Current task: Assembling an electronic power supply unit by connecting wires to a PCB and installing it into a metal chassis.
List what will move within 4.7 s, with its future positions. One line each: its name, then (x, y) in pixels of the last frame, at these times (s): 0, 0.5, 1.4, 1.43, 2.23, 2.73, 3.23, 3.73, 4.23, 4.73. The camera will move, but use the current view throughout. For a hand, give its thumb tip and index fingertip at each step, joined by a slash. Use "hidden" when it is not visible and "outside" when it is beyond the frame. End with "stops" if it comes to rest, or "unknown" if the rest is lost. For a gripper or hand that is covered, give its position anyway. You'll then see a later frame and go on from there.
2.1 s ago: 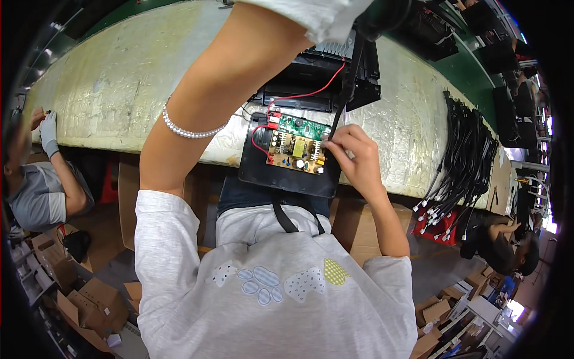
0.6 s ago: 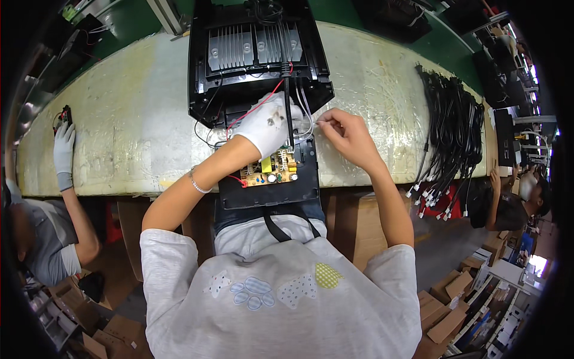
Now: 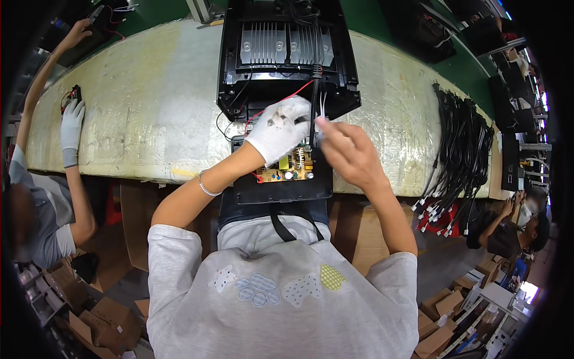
black cover panel with circuit board: (283, 169) (283, 169) (283, 169) (283, 169) (283, 169) (283, 169) (292, 181) (299, 168) (303, 152) (306, 149)
left hand: (306, 128)/(308, 118) (320, 136)/(326, 130) (312, 143)/(326, 134) (312, 143)/(327, 134) (329, 134)/(310, 115) (307, 194)/(296, 158) (287, 235)/(297, 225) (286, 181)/(278, 151) (287, 160)/(282, 136) (290, 152)/(282, 124)
right hand: (329, 147)/(328, 143) (329, 140)/(330, 133) (333, 138)/(335, 131) (333, 138)/(335, 131) (336, 134)/(335, 135) (354, 133)/(357, 121) (258, 127)/(239, 128) (287, 151)/(294, 122) (312, 120)/(291, 102) (300, 119)/(285, 98)

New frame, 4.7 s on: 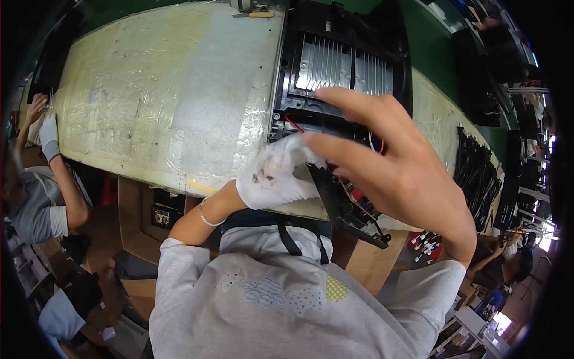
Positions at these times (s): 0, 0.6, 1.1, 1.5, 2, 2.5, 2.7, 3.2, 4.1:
black chassis with heat sinks: (345, 72) (345, 72) (345, 72) (345, 72) (345, 72) (360, 105) (398, 78) (434, 19) (463, 44)
black cover panel with circuit board: (350, 205) (346, 208) (344, 204) (343, 204) (370, 212) (502, 179) (494, 81) outside (496, 33)
left hand: (325, 191)/(323, 160) (312, 196)/(322, 174) (314, 189)/(319, 167) (314, 190)/(320, 169) (321, 168)/(304, 131) (338, 106)/(314, 31) (375, 74)/(353, 17) (399, 3)/outside (337, 49)/(321, 30)
right hand: (355, 177)/(347, 153) (347, 169)/(328, 154) (350, 181)/(335, 171) (351, 168)/(349, 154) (430, 200)/(457, 189) (399, 121)/(409, 79) (395, 139)/(404, 103) (423, 48)/(444, 43) (342, 45)/(348, 35)

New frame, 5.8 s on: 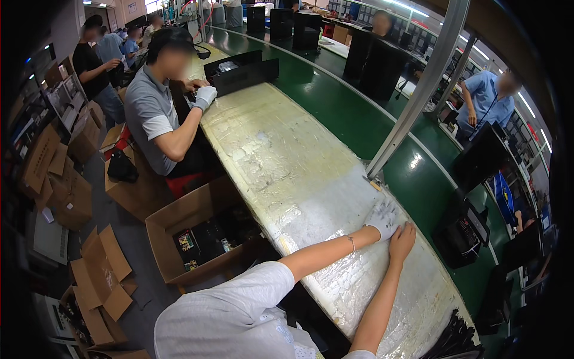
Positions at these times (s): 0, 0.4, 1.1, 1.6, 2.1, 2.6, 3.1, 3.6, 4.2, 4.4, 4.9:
right hand: (401, 227)/(407, 222) (398, 228)/(405, 223) (431, 219)/(441, 210) (413, 244)/(425, 244) (402, 258)/(435, 256) (416, 251)/(443, 239) (422, 230)/(439, 219) (399, 232)/(414, 231) (401, 233)/(412, 228) (403, 235)/(415, 231) (400, 229)/(412, 225)

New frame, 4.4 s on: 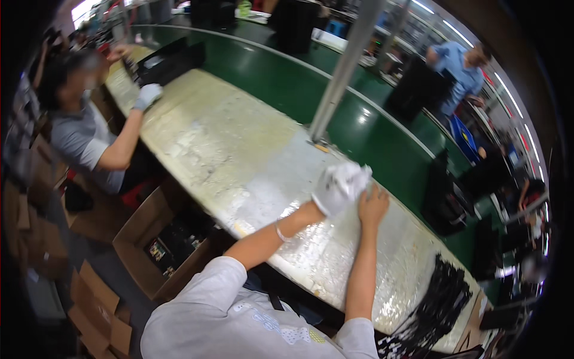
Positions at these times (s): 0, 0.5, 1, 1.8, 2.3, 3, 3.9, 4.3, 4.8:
black chassis with heat sinks: (169, 63) (169, 63) (221, 131) (319, 232) (364, 208) stops
black cover panel with circuit board: (131, 66) (131, 66) (170, 101) (321, 229) (387, 186) (322, 275) stops
black power cord: hidden hidden hidden hidden hidden hidden (382, 203) (386, 209) (389, 219)
left hand: (355, 184)/(358, 179) (210, 232)/(221, 247) (169, 169)/(167, 168) (294, 214)/(291, 187) (369, 153)/(363, 138) (266, 291)/(285, 260) (399, 165)/(404, 172) (408, 170)/(406, 179) (412, 191)/(408, 196)
right hand: (364, 191)/(375, 185) (358, 186)/(371, 179) (234, 164)/(244, 133) (326, 296)/(329, 282) (410, 204)/(416, 195) (427, 298)/(434, 298) (364, 273)/(348, 264) (351, 269)/(351, 268) (347, 271)/(348, 269)

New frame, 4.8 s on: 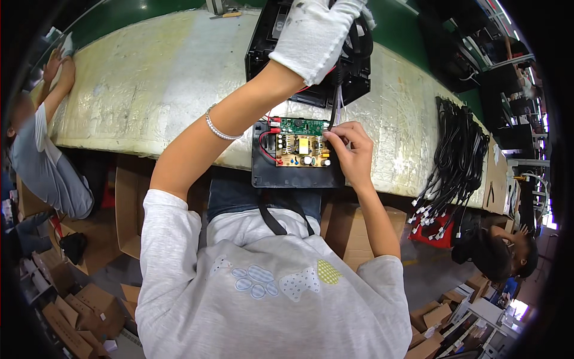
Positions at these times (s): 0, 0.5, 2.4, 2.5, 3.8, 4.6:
black power cord: (352, 49) (342, 50) (335, 36) stops
left hand: outside/(360, 2) (342, 6)/(350, 17) (328, 105)/(326, 104) (327, 105)/(324, 103) (324, 124)/(341, 115) (330, 119)/(344, 115)
right hand: (329, 135)/(330, 133) (325, 144)/(330, 142) (348, 118)/(351, 113) (347, 119)/(349, 114) (344, 124)/(346, 116) (343, 121)/(343, 120)

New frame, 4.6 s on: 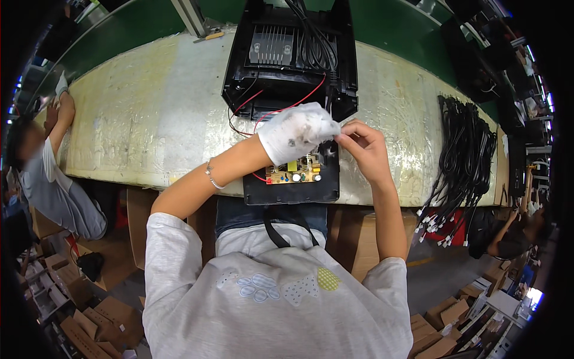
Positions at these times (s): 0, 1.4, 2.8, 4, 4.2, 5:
black cover panel with circuit board: (292, 171) (295, 167) (314, 168) (313, 167) (309, 162) (311, 94)
left hand: (322, 139)/(335, 134) (257, 210)/(259, 201) (286, 157)/(281, 130) (277, 154)/(281, 136) (274, 152)/(275, 133) (254, 90)/(235, 64)
right hand: (336, 139)/(336, 138) (298, 134)/(267, 123) (304, 136)/(293, 126) (290, 116)/(272, 100) (305, 137)/(288, 124) (362, 111)/(392, 101)

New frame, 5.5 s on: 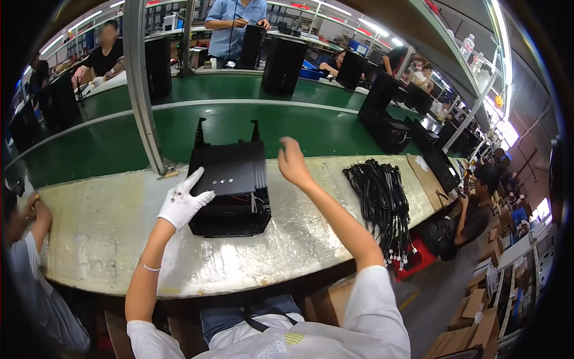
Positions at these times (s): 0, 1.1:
black chassis with heat sinks: (230, 190) (247, 111)
black cover panel with circuit board: (228, 172) (242, 103)
left hand: (213, 197)/(199, 167) (245, 145)/(240, 125)
right hand: (277, 154)/(280, 142) (262, 199)/(269, 180)

